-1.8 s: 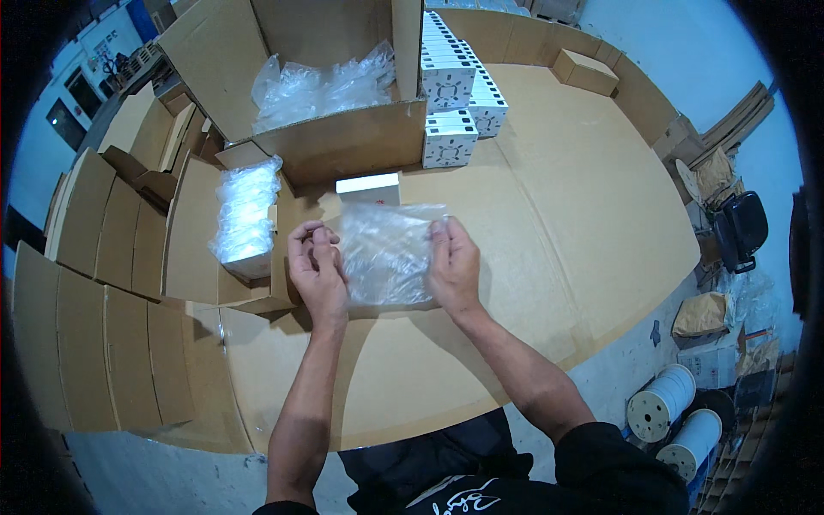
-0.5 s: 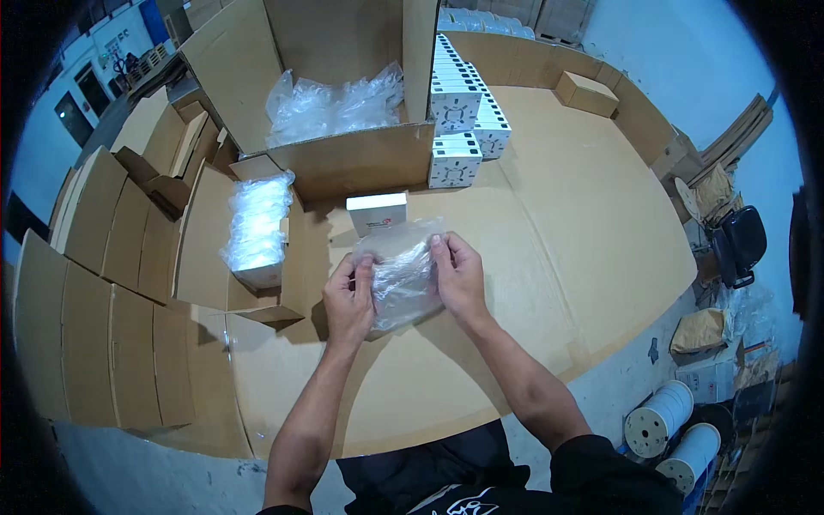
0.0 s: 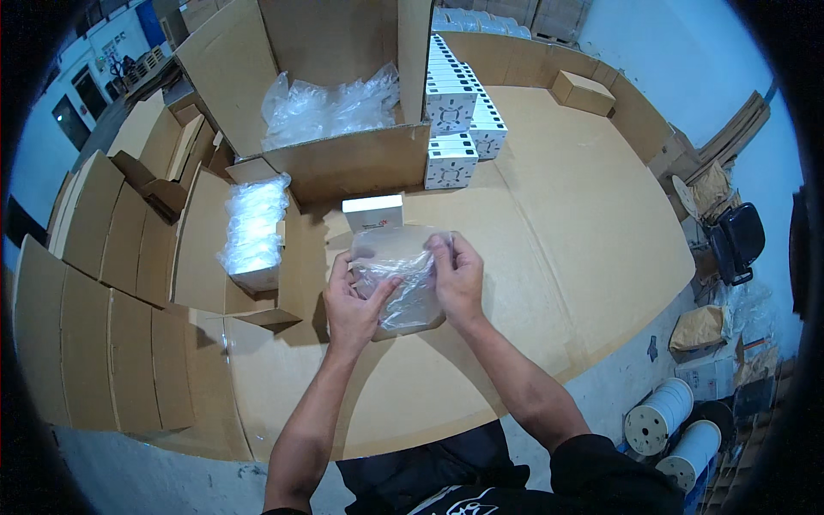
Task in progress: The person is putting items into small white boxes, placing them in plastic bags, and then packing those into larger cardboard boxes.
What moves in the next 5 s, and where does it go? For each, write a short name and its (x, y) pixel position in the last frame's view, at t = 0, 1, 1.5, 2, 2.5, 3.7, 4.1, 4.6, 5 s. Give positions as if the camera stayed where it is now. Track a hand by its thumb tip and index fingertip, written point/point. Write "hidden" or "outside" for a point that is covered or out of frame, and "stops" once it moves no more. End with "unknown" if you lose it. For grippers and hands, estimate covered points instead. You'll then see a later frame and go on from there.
clear plastic bag: (398, 277) (393, 274) (390, 272) (386, 264) (395, 254) (384, 258) (381, 259) (381, 265) (386, 264)
small white box with logo: (373, 212) (373, 212) (373, 212) (373, 212) (373, 212) (401, 179) (409, 170) (389, 214) (388, 242)
left hand: (399, 277)/(370, 251) (414, 286)/(375, 246) (415, 287)/(383, 247) (410, 293)/(394, 263) (407, 288)/(389, 264) (394, 292)/(379, 272) (391, 291)/(376, 271) (391, 291)/(374, 269) (391, 281)/(378, 257)
right hand: (436, 236)/(431, 246) (398, 254)/(395, 246) (380, 260)/(378, 248) (388, 274)/(359, 234) (446, 189)/(439, 168) (431, 191)/(442, 178) (441, 189)/(449, 185) (425, 208)/(433, 200) (413, 221)/(421, 213)

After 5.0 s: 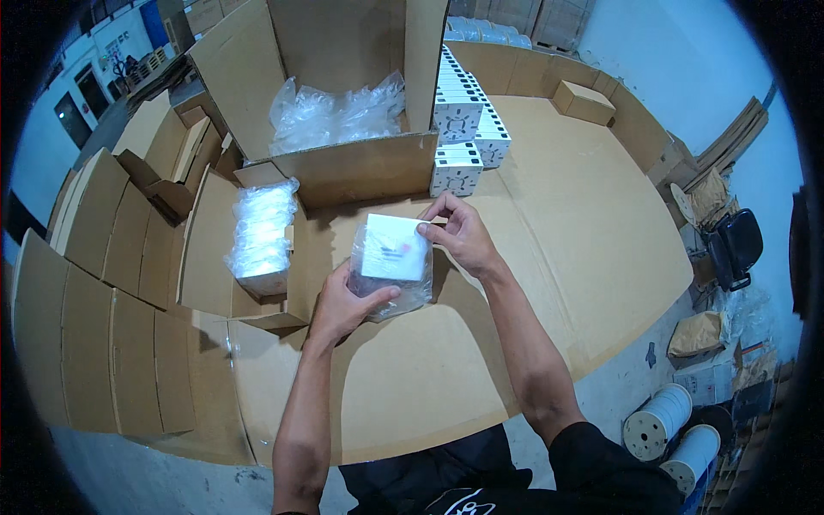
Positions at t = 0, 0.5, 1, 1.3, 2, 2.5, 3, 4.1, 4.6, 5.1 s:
clear plastic bag: (391, 270) (380, 260) (384, 262) (383, 253) (388, 261) (384, 259) (392, 262) (377, 259) (283, 242) (251, 283)
small white box with logo: (394, 248) (383, 251) (385, 267) (384, 261) (389, 265) (385, 265) (392, 263) (377, 259) (285, 244) (254, 286)
left hand: (396, 287)/(383, 263) (368, 253)/(368, 250) (345, 246)/(360, 240) (350, 243)/(361, 232) (363, 252)/(365, 253) (362, 250)/(345, 245) (370, 265)/(374, 249) (382, 293)/(355, 263) (381, 405)/(354, 365) (379, 403)/(355, 367)
right hand: (419, 228)/(426, 220) (406, 236)/(400, 227) (418, 224)/(398, 223) (424, 221)/(401, 219) (405, 247)/(401, 244) (408, 252)/(398, 238) (403, 258)/(395, 247) (408, 259)/(399, 241) (328, 254)/(325, 235) (285, 279)/(274, 263)

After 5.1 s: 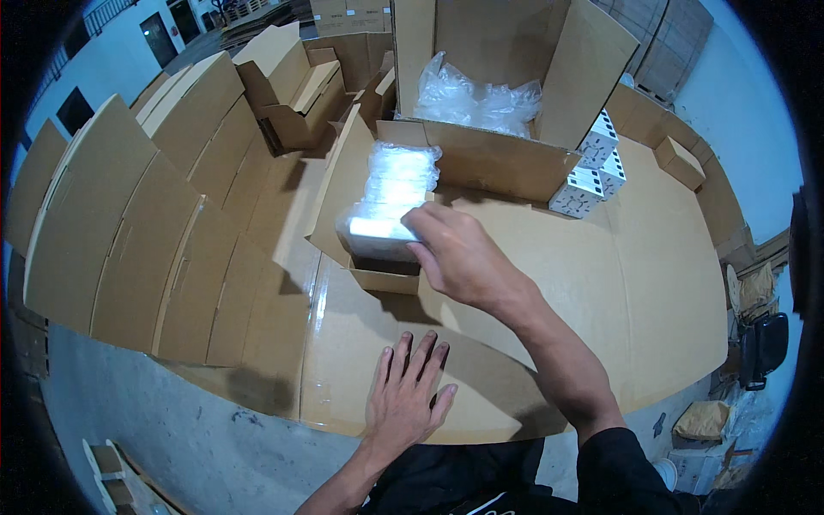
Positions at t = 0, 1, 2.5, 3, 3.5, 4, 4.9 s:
small white box with logo: hidden hidden (604, 196) (607, 226) (535, 236) (515, 203) (518, 223)
left hand: (452, 388)/(442, 347) (470, 363)/(464, 323) (489, 245)/(494, 221) (489, 245)/(489, 222) (489, 219)/(492, 218) (486, 219)/(478, 194) (491, 229)/(478, 195)
right hand: (414, 243)/(410, 223) (469, 268)/(468, 221) (601, 211)/(605, 191) (606, 234)/(611, 220) (541, 236)/(541, 222) (522, 234)/(527, 220) (539, 250)/(541, 216)

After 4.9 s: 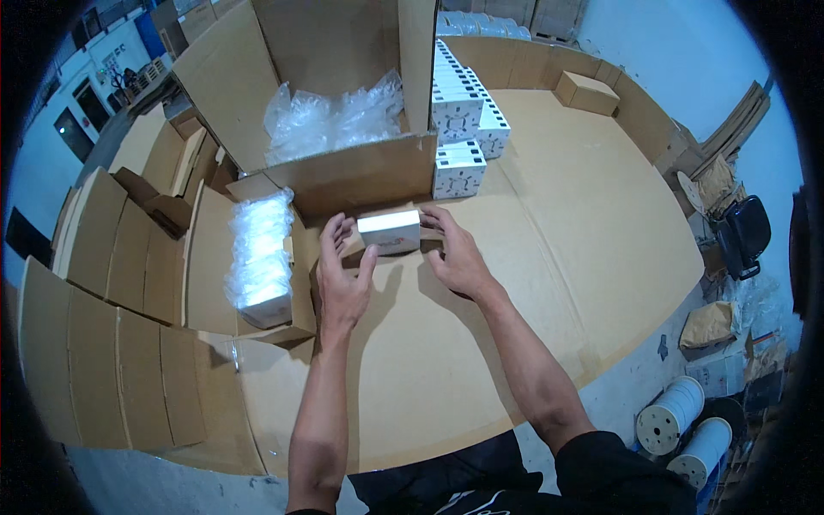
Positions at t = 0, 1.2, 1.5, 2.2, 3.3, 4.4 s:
clear plastic bag: hidden (333, 150) (328, 135) (311, 22) (401, 289) (406, 304)
left hand: (369, 247)/(345, 218) (345, 132)/(328, 127) (329, 114)/(325, 112) (289, 20)/(287, 12) (371, 272)/(372, 272) (369, 267)/(372, 272)
right hand: (436, 246)/(426, 210) (445, 254)/(438, 236) (447, 253)/(441, 237) (445, 244)/(440, 230) (430, 257)/(422, 261) (428, 277)/(425, 269)

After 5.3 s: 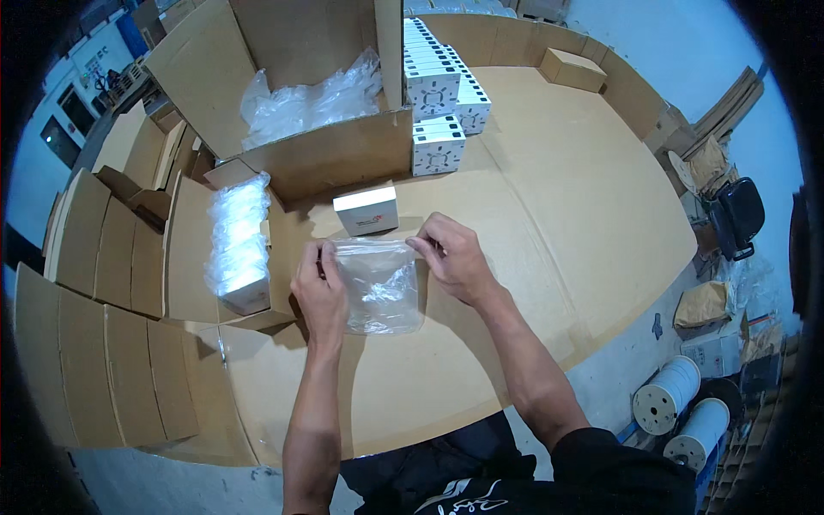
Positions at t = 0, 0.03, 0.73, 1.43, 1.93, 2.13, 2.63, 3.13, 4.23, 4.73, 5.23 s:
small white box with logo: (367, 210) (367, 210) (367, 210) (367, 210) (367, 210) (367, 210) (367, 210) (367, 210) (367, 210) (367, 210) (383, 178)
clear plastic bag: (377, 285) (378, 285) (386, 279) (373, 254) (382, 283) (382, 279) (382, 274) (388, 280) (381, 272) (373, 266) (372, 269)
left hand: (327, 247)/(330, 251) (328, 246)/(330, 250) (328, 251)/(330, 247) (354, 256)/(358, 263) (341, 253)/(353, 259) (340, 252)/(353, 260) (375, 274)/(354, 249) (381, 277)/(363, 257) (389, 293)/(358, 252) (379, 291)/(354, 250) (380, 292)/(353, 249)
right hand: (413, 239)/(424, 244) (414, 238)/(426, 243) (418, 226)/(415, 250) (410, 241)/(404, 223) (409, 236)/(400, 247) (424, 221)/(411, 230) (417, 230)/(409, 244) (396, 244)/(393, 226) (373, 238)/(367, 230) (403, 209)/(388, 185) (415, 184)/(421, 169)

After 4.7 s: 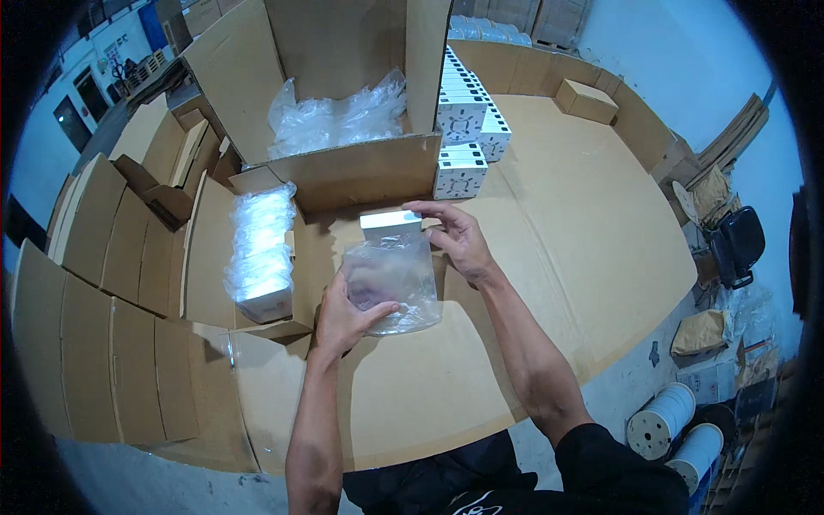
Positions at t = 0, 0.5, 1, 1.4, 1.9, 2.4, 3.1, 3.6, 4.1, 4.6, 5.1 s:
small white box with logo: (391, 228) (408, 198) (404, 215) (393, 245) (379, 259) (377, 262) (382, 265) (385, 270) stops
clear plastic bag: (393, 283) (392, 285) (393, 288) (394, 289) (388, 279) (384, 276) (381, 259) (382, 260) (384, 268) stops
left hand: (397, 307)/(375, 266) (398, 309)/(374, 265) (398, 307)/(375, 262) (399, 306)/(375, 263) (382, 273)/(370, 261) (367, 263)/(362, 255) (332, 252)/(353, 241) (376, 265)/(362, 241) (366, 268)/(366, 258) (358, 260)/(346, 265) (359, 260)/(346, 258)
right hand: (426, 230)/(413, 206) (439, 207)/(446, 192) (442, 213)/(446, 207) (426, 228)/(431, 224) (416, 232)/(419, 222) (414, 242)/(411, 240) (423, 239)/(421, 232) (394, 269)/(394, 234) (408, 260)/(406, 261) (409, 253)/(415, 247) (406, 274)/(395, 260)

